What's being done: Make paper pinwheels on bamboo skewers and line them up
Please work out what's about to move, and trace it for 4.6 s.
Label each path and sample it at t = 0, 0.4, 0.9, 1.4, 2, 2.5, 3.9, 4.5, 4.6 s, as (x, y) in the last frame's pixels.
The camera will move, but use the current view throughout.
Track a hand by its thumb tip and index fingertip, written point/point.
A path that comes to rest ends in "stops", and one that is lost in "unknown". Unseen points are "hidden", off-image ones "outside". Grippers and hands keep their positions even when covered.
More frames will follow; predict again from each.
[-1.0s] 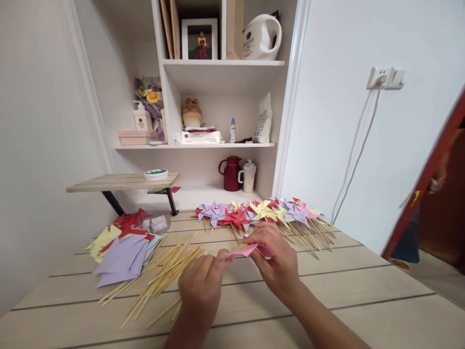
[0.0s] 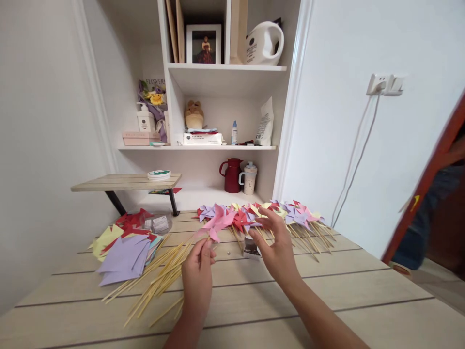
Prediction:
pink paper pinwheel on a bamboo skewer: (217, 224) (209, 226) (205, 226) (206, 227) (206, 224) (251, 205) (253, 216) stops
left hand: (210, 242)/(214, 244) (212, 239)/(217, 238) (208, 239)/(213, 242) (209, 240)/(213, 242) (210, 241)/(217, 240) (216, 242)/(225, 251) (232, 261)/(232, 281) (225, 255)/(227, 272) (212, 249)/(213, 262)
right hand: (254, 229)/(260, 210) (226, 251)/(229, 249) (214, 274)/(218, 261) (212, 280)/(217, 272) (216, 279)/(220, 275) (260, 250)/(266, 250) (263, 237)/(270, 244) (237, 231)/(238, 241) (222, 248)/(225, 259)

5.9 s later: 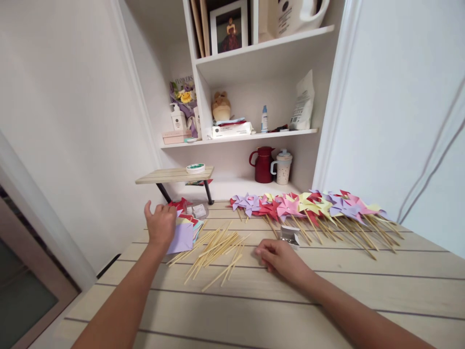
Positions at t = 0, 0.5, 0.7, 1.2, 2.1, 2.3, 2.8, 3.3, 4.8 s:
purple paper square with diagonal cuts: (182, 230) (252, 227) (263, 234) (269, 231) (249, 223) (253, 226) (258, 222) (258, 223) (271, 227)
left hand: (173, 211)/(179, 218) (240, 217)/(241, 218) (252, 225)/(255, 225) (242, 220)/(262, 223) (246, 227)/(246, 221) (250, 229)/(250, 223) (259, 231)/(260, 233) (265, 235)/(264, 232) (264, 233)/(258, 224)
right hand: (256, 250)/(262, 260) (272, 222)/(267, 212) (266, 232)/(266, 224) (276, 221)/(280, 234) (260, 248)/(254, 238) (261, 242)/(260, 243) (263, 234)/(267, 242) (263, 235)/(268, 243) (273, 233)/(272, 230)

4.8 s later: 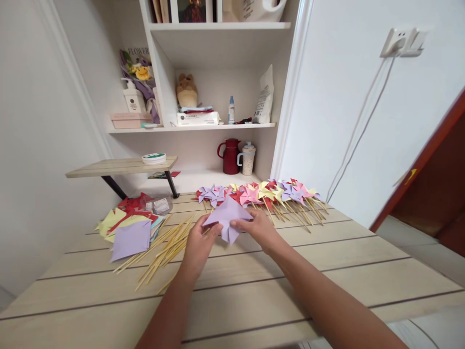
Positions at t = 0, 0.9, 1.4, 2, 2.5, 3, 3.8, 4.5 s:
purple paper square with diagonal cuts: (228, 217) (224, 220) (222, 221) (220, 222) (227, 222) (224, 226) (213, 224) (215, 226)
left hand: (223, 224)/(218, 215) (221, 224)/(220, 226) (216, 222)/(216, 226) (213, 221)/(214, 230) (205, 215)/(214, 218) (224, 226)/(224, 226) (212, 221)/(212, 224) (217, 224)/(216, 227)
right hand: (231, 223)/(231, 220) (231, 216)/(228, 220) (227, 223)/(227, 219) (225, 226)/(223, 224) (227, 221)/(227, 222) (223, 227)/(223, 230) (228, 226)/(226, 214) (225, 234)/(223, 233)

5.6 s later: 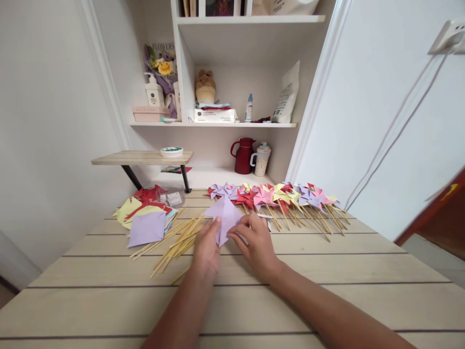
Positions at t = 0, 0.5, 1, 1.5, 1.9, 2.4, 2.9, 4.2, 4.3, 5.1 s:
purple paper square with diagonal cuts: (224, 217) (225, 214) (229, 211) (233, 212) (233, 212) (235, 213) (227, 215) (247, 222) (247, 223) (244, 227)
left hand: (223, 217)/(222, 216) (226, 217)/(224, 216) (232, 216)/(228, 220) (235, 218)/(232, 220) (236, 219)/(234, 220) (239, 221)/(236, 219) (223, 218)/(224, 219) (247, 225)/(246, 223) (247, 226)/(246, 225) (245, 226)/(242, 226)
right hand: (232, 231)/(230, 232) (233, 230)/(230, 232) (236, 224)/(239, 231) (237, 224)/(242, 232) (238, 224)/(244, 233) (239, 223)/(245, 232) (244, 219)/(253, 197) (246, 222)/(245, 222) (245, 222)/(245, 223) (243, 225)/(243, 226)

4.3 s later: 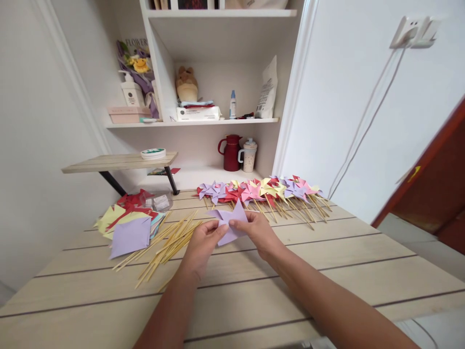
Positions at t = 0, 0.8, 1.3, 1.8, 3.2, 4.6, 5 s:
purple paper square with diagonal cuts: (231, 222) (229, 227) (211, 219) (211, 217) (221, 218) (222, 219) (224, 221)
left hand: (231, 226)/(231, 224) (229, 225)/(228, 225) (209, 217)/(207, 219) (211, 217)/(210, 219) (222, 221)/(221, 224) (220, 222)/(222, 224) (221, 224)/(226, 227)
right hand: (229, 222)/(230, 222) (227, 225)/(229, 225) (231, 220)/(231, 209) (219, 233)/(217, 231) (225, 224)/(228, 230) (226, 223)/(225, 210) (228, 222)/(227, 225)

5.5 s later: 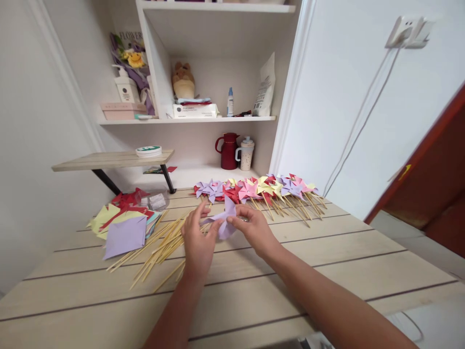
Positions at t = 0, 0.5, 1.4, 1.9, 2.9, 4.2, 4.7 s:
purple paper square with diagonal cuts: (225, 220) (228, 216) (216, 222) (206, 219) (214, 218) (218, 219) (223, 222)
left hand: (220, 217)/(210, 203) (225, 220)/(224, 218) (217, 220)/(216, 221) (207, 216)/(205, 216) (218, 220)/(217, 222) (216, 222)/(217, 225) (219, 224)/(225, 228)
right hand: (227, 217)/(231, 223) (232, 214)/(236, 219) (228, 213)/(228, 204) (224, 229)/(217, 221) (222, 222)/(229, 229) (229, 216)/(228, 202) (223, 227)/(222, 219)

